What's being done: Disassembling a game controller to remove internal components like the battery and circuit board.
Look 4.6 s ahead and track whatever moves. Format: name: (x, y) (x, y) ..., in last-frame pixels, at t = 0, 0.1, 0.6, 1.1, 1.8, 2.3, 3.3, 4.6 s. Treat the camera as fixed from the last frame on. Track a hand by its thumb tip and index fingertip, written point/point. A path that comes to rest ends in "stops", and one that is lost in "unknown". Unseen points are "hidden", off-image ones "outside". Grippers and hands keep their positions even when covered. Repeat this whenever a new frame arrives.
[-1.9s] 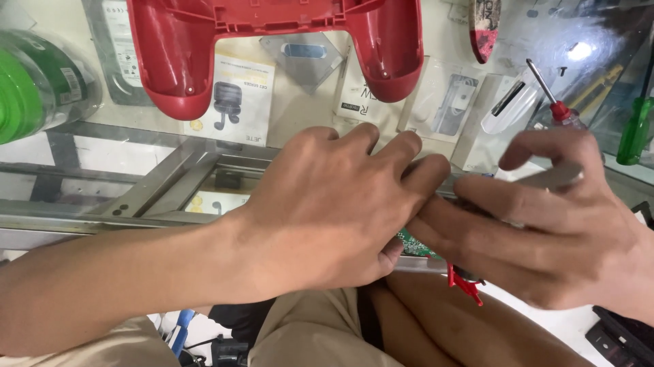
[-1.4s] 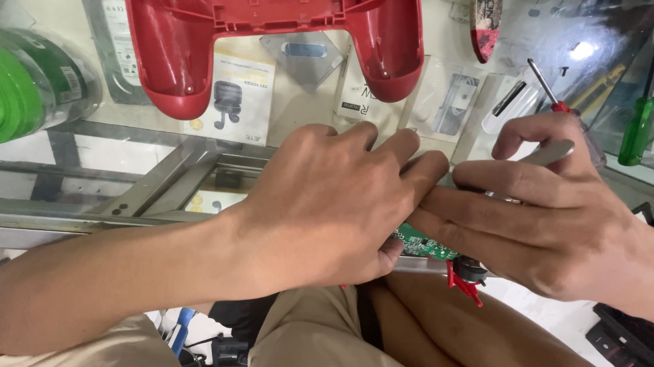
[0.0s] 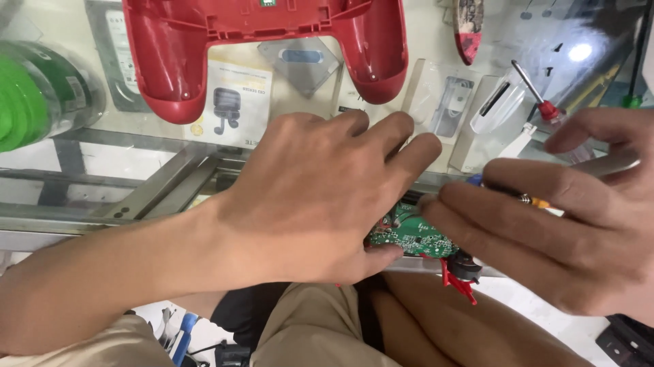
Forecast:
metal tweezers: (582, 170) (610, 164) (557, 171) (605, 191) (635, 206) (630, 207) (604, 233) (591, 233)
black battery holder with wires: hidden hidden (377, 176) (383, 182) (380, 181) (381, 192) (384, 154) (475, 223)
left hand: (404, 253)/(411, 143) (404, 259)/(420, 140) (451, 247)/(413, 177) (465, 270)/(425, 191) (466, 269)/(420, 188) (360, 236)/(415, 171) (346, 163)/(404, 113) (450, 254)/(519, 214)
right hand: (528, 168)/(440, 183) (545, 166)/(449, 177) (539, 169)/(534, 140) (613, 202)/(615, 172) (635, 219)/(651, 186) (630, 218)/(638, 185) (597, 241)/(608, 218) (592, 239)/(600, 219)

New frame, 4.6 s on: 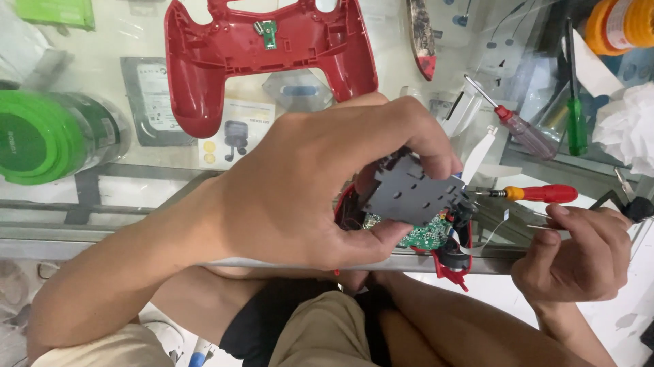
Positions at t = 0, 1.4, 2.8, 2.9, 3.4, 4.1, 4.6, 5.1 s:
metal tweezers: (552, 222) (572, 239) (559, 238) (559, 238) (550, 243) (502, 256) (491, 248) (466, 233)
black battery holder with wires: (411, 192) (365, 147) stops
left hand: (400, 220)/(428, 175) (409, 209)/(424, 181) (396, 240)/(410, 197) (394, 239)/(410, 198) (391, 233)/(407, 198) (399, 214)/(396, 196) (407, 206)/(387, 196) (400, 199)/(396, 196)
right hand: (552, 227)/(558, 210) (574, 241)/(585, 230) (557, 237)/(570, 226) (558, 238)/(569, 225) (557, 245)/(562, 227) (516, 261)/(513, 247) (503, 252)/(500, 239) (481, 249)/(474, 232)

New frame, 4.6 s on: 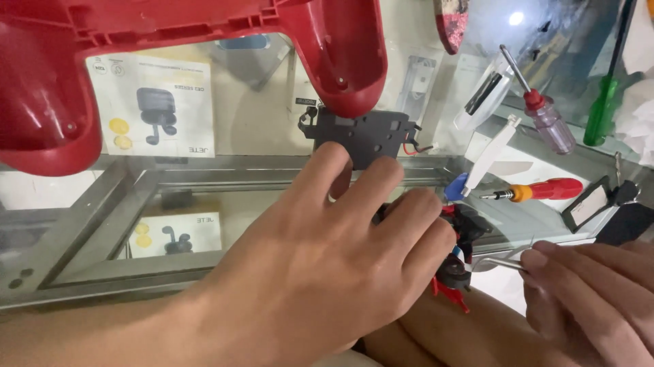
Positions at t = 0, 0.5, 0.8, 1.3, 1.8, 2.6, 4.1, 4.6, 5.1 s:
metal tweezers: (516, 265) (489, 249) (478, 249) (474, 258) (475, 262) (472, 256) (468, 237) (472, 237) (505, 238)
left hand: (435, 240)/(406, 227) (427, 231)/(417, 223) (428, 224)/(402, 230) (434, 234)/(395, 242) (436, 237)/(397, 241) (435, 224)/(391, 244) (423, 215)/(386, 238) (424, 221)/(399, 224) (425, 219)/(388, 242)
right hand: (530, 270)/(531, 257) (507, 270)/(502, 250) (505, 292)/(488, 254) (492, 277)/(485, 255) (495, 291)/(492, 256) (484, 286)/(478, 249) (485, 261)/(476, 236) (486, 262)/(481, 233) (514, 244)/(521, 225)

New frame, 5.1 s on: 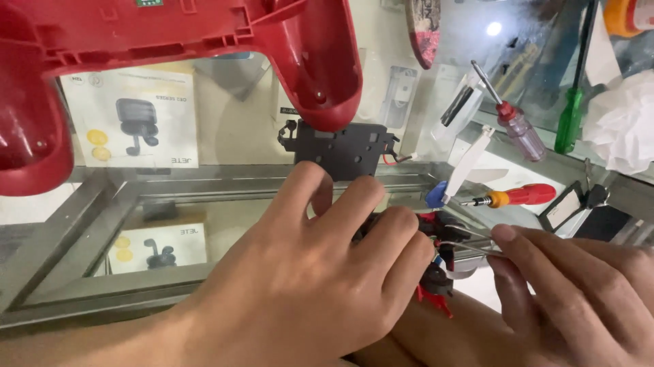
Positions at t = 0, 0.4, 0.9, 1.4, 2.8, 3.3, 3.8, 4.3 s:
metal tweezers: (488, 246) (545, 246) (535, 274) (545, 302) (545, 279) (526, 310) (517, 313) (509, 293)
green circuit board: hidden (424, 267) (424, 267) (426, 270) (434, 289) (439, 289) (423, 277) (424, 277)
red controller front shell with motors: (439, 250) (439, 250) (439, 250) (439, 250) (463, 275) (438, 260) (450, 263) (441, 261)
left hand: (411, 231)/(376, 254) (403, 240)/(387, 248) (400, 247)/(390, 251) (395, 250)/(393, 249) (401, 296)/(428, 257) (411, 301)/(425, 256) (400, 293)/(411, 250) (408, 291)/(416, 245)
right hand: (498, 251)/(503, 233) (549, 245)/(546, 220) (506, 336)/(503, 241) (501, 299)/(502, 286) (553, 322)/(516, 241) (494, 326)/(486, 277) (467, 302)/(491, 303) (467, 291)/(467, 276)

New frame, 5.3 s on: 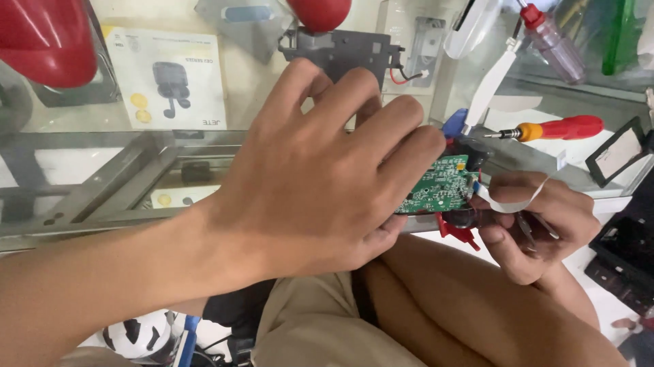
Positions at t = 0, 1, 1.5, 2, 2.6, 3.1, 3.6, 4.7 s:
metal tweezers: (535, 226) (601, 273) hidden hidden hidden hidden hidden hidden
green circuit board: (431, 187) (383, 214) (358, 214) (369, 220) (382, 228) (355, 236) (465, 268) (423, 255)
red controller front shell with motors: (450, 178) (348, 226) (332, 211) (344, 227) (343, 233) (287, 231) (311, 228) (337, 198)
left hand: (404, 197)/(410, 140) (431, 164)/(400, 105) (353, 131)/(341, 131) (369, 154)/(339, 159) (384, 158)/(341, 170) (368, 193)/(318, 194) (414, 194)/(322, 191) (420, 189)/(312, 185)
right hand: (489, 225)/(486, 200) (539, 237)/(559, 201) (375, 212)/(415, 170) (386, 215)/(434, 173) (393, 234)/(450, 188) (424, 206)/(438, 222) (602, 271)/(610, 260) (488, 284)/(498, 285)

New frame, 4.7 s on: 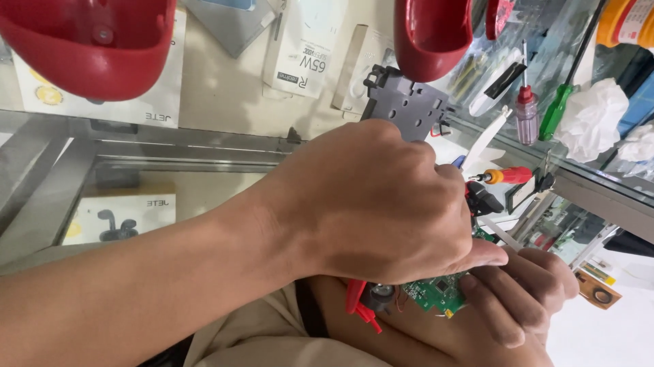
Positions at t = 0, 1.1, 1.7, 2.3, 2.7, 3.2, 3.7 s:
green circuit board: (439, 291) (489, 302) (519, 319) (523, 320) (539, 324) (539, 318) (589, 313)
red controller front shell with motors: (414, 255) (466, 262) (561, 305) (561, 304) (577, 307) (593, 308) (498, 250)
left hand: (499, 254)/(384, 239) (510, 225)/(456, 198) (616, 242)/(588, 228) (604, 247)/(583, 231) (607, 250)/(590, 243) (623, 313)/(589, 261) (485, 326)/(493, 265)
right hand: (482, 310)/(491, 311) (496, 273)/(480, 264) (499, 277)/(486, 264) (495, 271)/(495, 263) (509, 294)/(503, 262) (509, 302)/(509, 263) (537, 320)/(547, 268)

